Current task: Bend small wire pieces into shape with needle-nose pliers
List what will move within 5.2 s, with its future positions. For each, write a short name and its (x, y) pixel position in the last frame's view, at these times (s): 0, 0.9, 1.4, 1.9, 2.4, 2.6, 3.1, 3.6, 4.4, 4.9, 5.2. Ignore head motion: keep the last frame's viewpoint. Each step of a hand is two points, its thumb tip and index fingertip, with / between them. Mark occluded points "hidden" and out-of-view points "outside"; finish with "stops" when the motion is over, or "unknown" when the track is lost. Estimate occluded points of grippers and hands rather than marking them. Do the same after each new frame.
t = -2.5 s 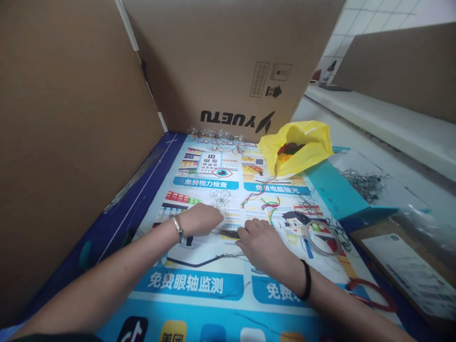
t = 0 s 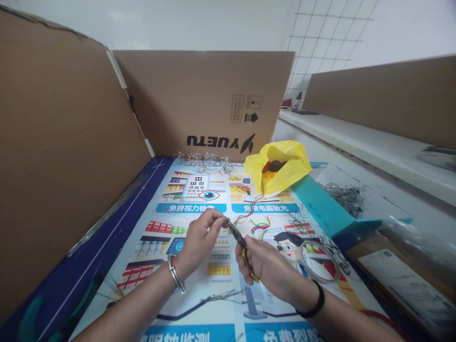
needle-nose pliers: (241, 242) (237, 240) (237, 241) (235, 240) (230, 238) (228, 237) (228, 239) (230, 234) (232, 233) (229, 222) (228, 224)
small silver wire piece: (227, 221) (225, 224) (225, 225) (221, 226) (213, 236) (212, 236) (213, 239) (213, 231) (214, 231) (212, 217) (212, 219)
left hand: (223, 218)/(226, 222) (222, 222)/(224, 226) (221, 219)/(223, 226) (221, 217)/(220, 220) (220, 220)/(215, 227) (219, 222)/(217, 228) (220, 225)/(218, 230) (218, 218)/(217, 226) (216, 222)/(218, 229) (211, 212)/(212, 216) (213, 211)/(212, 216)
right hand: (248, 235)/(238, 251) (241, 243)/(239, 259) (242, 241)/(240, 258) (240, 246)/(239, 259) (247, 240)/(238, 228) (244, 237)/(234, 229) (244, 238)/(234, 231) (234, 242)/(239, 236) (234, 239)/(237, 240) (230, 231)/(237, 226) (230, 232)/(236, 226)

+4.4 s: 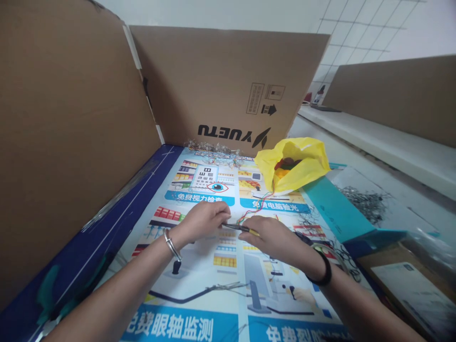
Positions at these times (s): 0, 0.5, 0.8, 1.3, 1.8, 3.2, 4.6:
needle-nose pliers: (242, 228) (239, 217) (238, 219) (239, 218) (238, 218) (246, 214) (243, 214)
small silver wire piece: (224, 223) (222, 209) (222, 211) (223, 210) (224, 209) hidden hidden
left hand: (227, 215)/(228, 222) (221, 204)/(222, 209) (224, 204)/(222, 209) (223, 204)/(222, 209) (222, 204)/(222, 209) (208, 197)/(213, 197) (216, 210)/(222, 211)
right hand: (243, 234)/(246, 235) (240, 225)/(247, 221) (240, 226)/(246, 222) (239, 226)/(247, 221) (240, 225)/(245, 223) (244, 218)/(244, 219) (243, 218)/(245, 217)

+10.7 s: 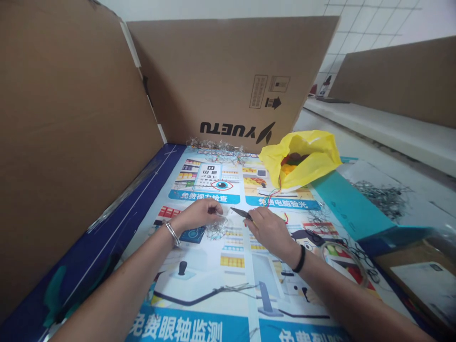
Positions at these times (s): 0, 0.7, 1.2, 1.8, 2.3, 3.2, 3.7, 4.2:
needle-nose pliers: (244, 214) (234, 209) (236, 212) (237, 211) (237, 211) (245, 213) stops
left hand: (222, 218)/(222, 217) (220, 212)/(217, 217) (227, 209)/(219, 214) (230, 211)/(225, 216) (230, 215)/(224, 215) (227, 213)/(225, 214) stops
right hand: (246, 221)/(250, 219) (231, 214)/(237, 220) (235, 216)/(237, 220) (237, 215)/(239, 220) (236, 215)/(238, 219) (255, 217)/(252, 217) stops

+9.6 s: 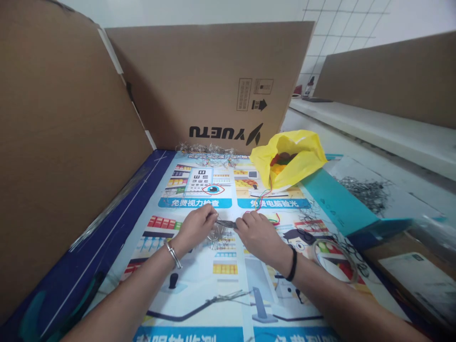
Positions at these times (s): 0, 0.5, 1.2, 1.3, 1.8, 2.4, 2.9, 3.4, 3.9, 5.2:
left hand: (214, 215)/(215, 220) (214, 214)/(214, 219) (214, 213)/(216, 218) (215, 213)/(216, 218) (216, 214)/(216, 219) (216, 214)/(218, 219) (220, 217)/(219, 212) (220, 221)/(218, 219) (221, 220)/(216, 226) (218, 223)/(217, 227)

